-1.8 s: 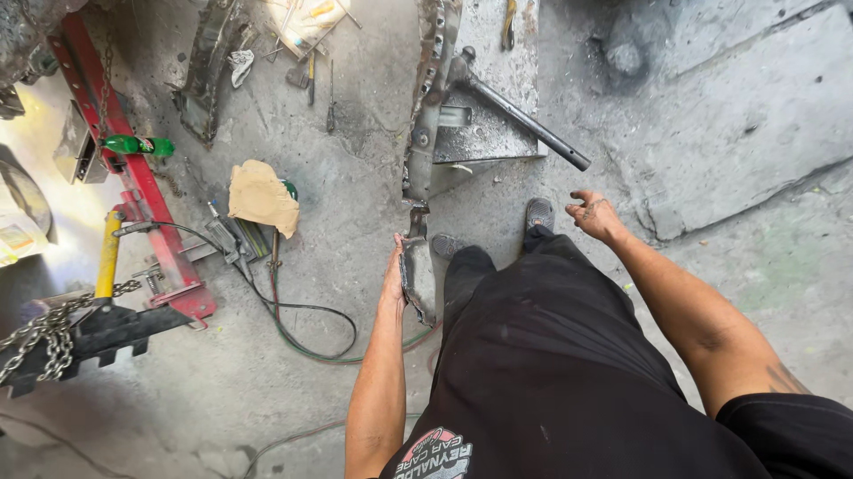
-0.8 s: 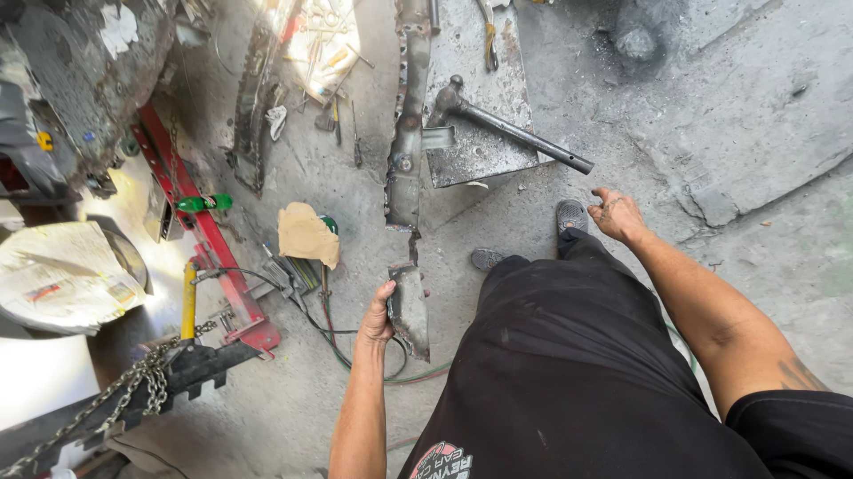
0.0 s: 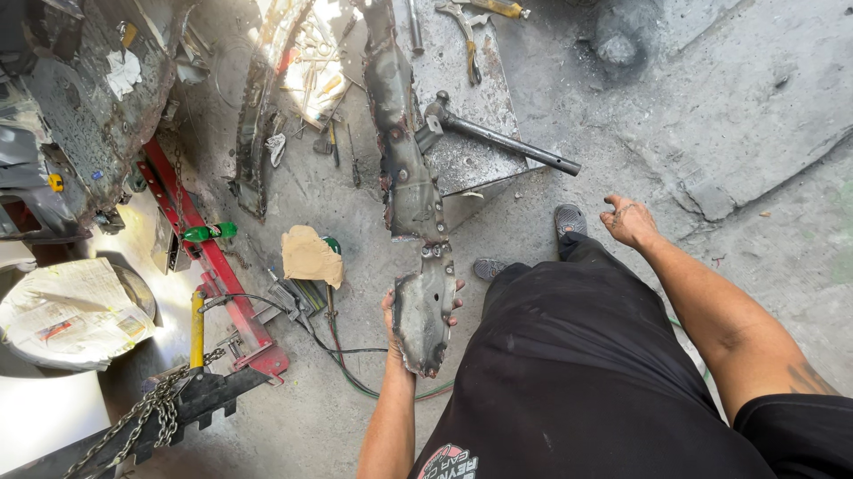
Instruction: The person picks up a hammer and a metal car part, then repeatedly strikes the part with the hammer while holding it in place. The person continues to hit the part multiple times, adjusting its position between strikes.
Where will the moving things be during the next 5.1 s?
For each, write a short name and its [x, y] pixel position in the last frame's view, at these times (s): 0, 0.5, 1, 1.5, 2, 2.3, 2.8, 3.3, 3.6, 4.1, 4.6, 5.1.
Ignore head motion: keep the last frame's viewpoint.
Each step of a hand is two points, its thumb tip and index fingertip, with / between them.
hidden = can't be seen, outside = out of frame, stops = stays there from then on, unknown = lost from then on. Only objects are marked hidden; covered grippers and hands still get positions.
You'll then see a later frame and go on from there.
long rusty metal car part: [407, 166] [413, 175] [417, 198] [425, 203] [444, 203] [436, 185] [440, 177] [441, 169] [435, 168] [436, 160] [431, 149] [430, 138]
left hand: [387, 291]/[441, 268] [395, 287]/[453, 266] [400, 289]/[452, 268] [426, 288]/[453, 275] [464, 289]/[466, 272] [485, 286]/[470, 269] [498, 283]/[459, 265] [498, 284]/[453, 265] [465, 283]/[430, 273] [445, 284]/[435, 279] stops
right hand: [597, 211]/[602, 192] [608, 218]/[613, 200] [619, 222]/[625, 205] [626, 224]/[630, 207] [613, 205]/[612, 188] [559, 209]/[557, 195] [482, 206]/[490, 187] [475, 214]/[482, 214] [467, 216]/[473, 214] [463, 217]/[470, 208] [458, 220]/[462, 222] [466, 214]/[470, 205]

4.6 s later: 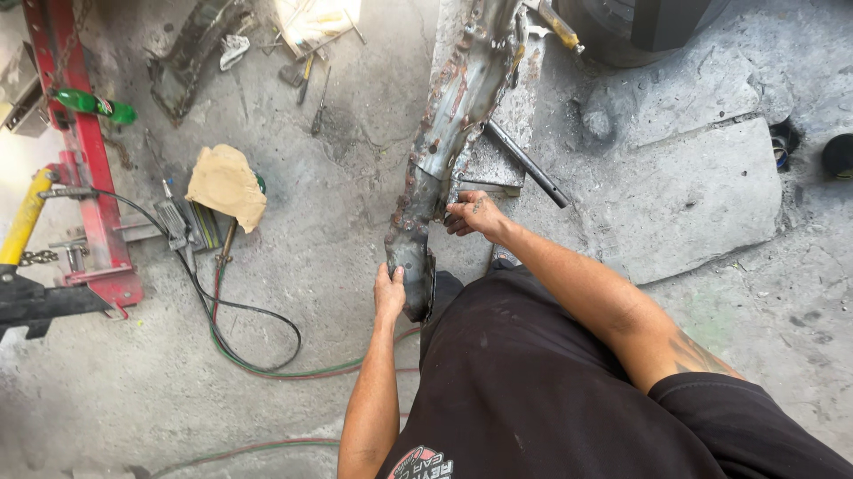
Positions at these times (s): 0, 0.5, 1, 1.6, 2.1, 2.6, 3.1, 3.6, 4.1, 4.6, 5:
long rusty metal car part: [446, 126] [450, 116] [470, 111] [493, 129] [494, 131] [497, 144] [503, 136] [488, 123] [443, 103] [436, 104] [423, 100]
left hand: [402, 258]/[394, 255] [399, 260]/[390, 256] [405, 264]/[396, 264] [426, 271]/[417, 272] [433, 272]/[424, 271] [438, 277]/[431, 276] [440, 277]/[432, 279] [426, 271]/[415, 278] [404, 258]/[401, 257] [373, 260]/[396, 261] [355, 277]/[361, 273]
right hand: [445, 203]/[444, 207] [455, 200]/[455, 195] [462, 202]/[463, 198] [473, 210]/[474, 208] [480, 212]/[482, 202] [486, 212]/[484, 207] [493, 208]/[498, 198] [478, 198]/[479, 197] [433, 179]/[438, 184] [395, 169]/[410, 171] [456, 127]/[455, 131]

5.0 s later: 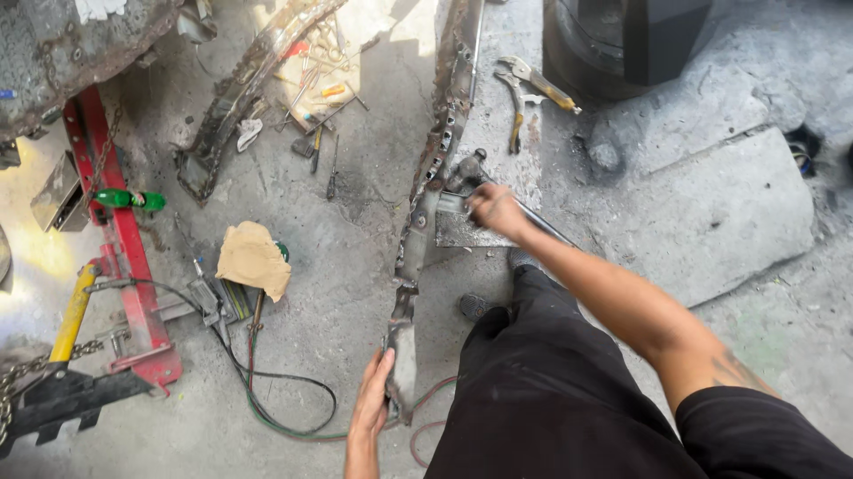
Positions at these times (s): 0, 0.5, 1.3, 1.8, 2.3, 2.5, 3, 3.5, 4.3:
long rusty metal car part: [432, 173] [432, 189] [436, 185] [438, 180] [437, 208] [430, 215] [419, 240] [434, 223] [461, 157]
ball-peen hammer with metal handle: [526, 213] [526, 213] [526, 213] [526, 213] [526, 213] [526, 213] [526, 213] [526, 213] [546, 229]
locking pliers with yellow handles: [528, 90] [528, 90] [528, 90] [537, 132] [590, 292] [582, 364] [449, 315] [394, 249] [394, 249]
steel pry bar: [477, 47] [492, 61] [511, 80] [528, 109] [582, 242] [554, 320] [434, 294] [413, 188] [413, 188]
left hand: [388, 354]/[392, 345] [387, 432]/[376, 406] [392, 417]/[386, 400] [403, 385]/[401, 371] [423, 352]/[422, 340] [431, 354]/[430, 333] [425, 373]/[427, 342] [437, 372]/[431, 346] [459, 364]/[461, 347]
right hand: [468, 196]/[466, 198] [466, 73]/[468, 83] [554, 122]/[556, 95] [581, 159]/[585, 150] [659, 305]/[660, 286] [652, 362]/[652, 340] [472, 318]/[485, 322] [474, 309]/[476, 299] [578, 272]/[585, 261]

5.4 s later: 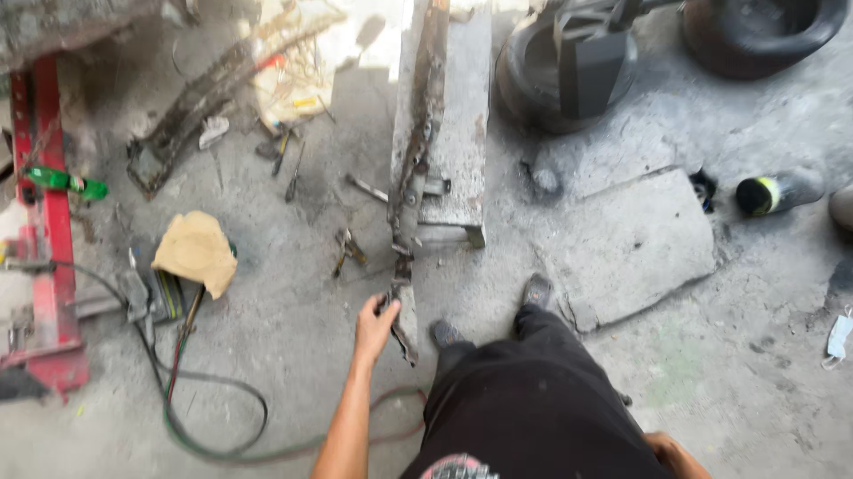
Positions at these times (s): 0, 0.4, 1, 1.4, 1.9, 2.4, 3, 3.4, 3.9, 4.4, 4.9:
long rusty metal car part: [417, 157] [412, 170] [403, 201] [429, 207] [459, 197] [454, 180] [455, 192] [465, 183] [459, 179] [473, 173] [470, 177]
ball-peen hammer with metal handle: [626, 402] [648, 351] [663, 317] [643, 316] [658, 292] [606, 239] [559, 187] [558, 164] [539, 135] [538, 125] [536, 140]
left hand: [399, 302]/[391, 293] [397, 293]/[381, 288] [392, 320]/[382, 322] [440, 334]/[432, 335] [492, 335]/[487, 335] [490, 344]/[482, 344] [496, 350]/[487, 356] [471, 322]/[462, 325] [461, 316]/[463, 324] [420, 320]/[408, 335] [403, 292]/[399, 309]
right hand: [624, 433]/[632, 445] [644, 389]/[655, 398] [663, 346]/[671, 354] [672, 362]/[682, 371] [673, 322]/[686, 328] [632, 274]/[636, 276] [597, 221]/[599, 222] [603, 202]/[604, 200] [581, 170]/[587, 172] [578, 159]/[585, 160] [568, 171]/[575, 176]

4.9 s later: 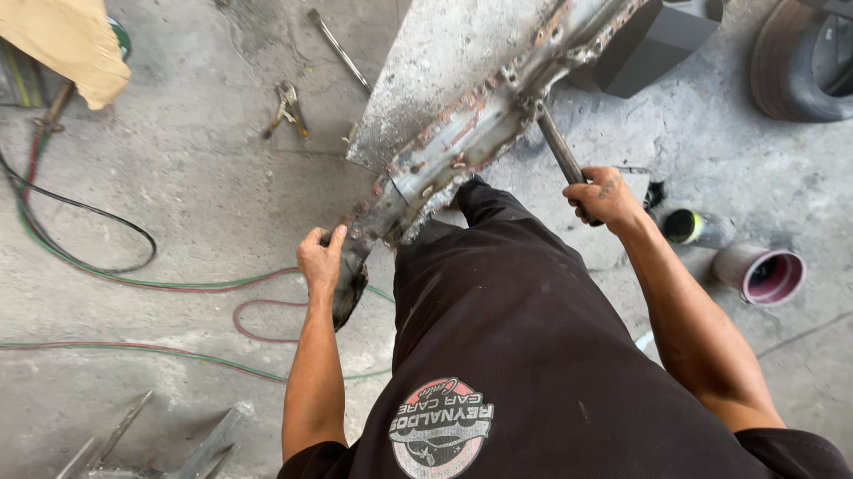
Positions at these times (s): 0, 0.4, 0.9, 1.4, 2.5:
long rusty metal car part: [467, 133] [455, 140] [380, 131] [375, 126] [362, 124]
ball-peen hammer with metal handle: [560, 153] [550, 152] [517, 150] [523, 181] [485, 213]
left hand: [342, 227]/[332, 239] [324, 227]/[317, 256] [193, 168]/[191, 195] [223, 168]/[205, 176] [360, 295]/[362, 299]
right hand: [567, 191]/[571, 197] [559, 190]/[560, 191] [547, 207]/[554, 188] [546, 233]/[555, 215] [494, 250]/[494, 225]

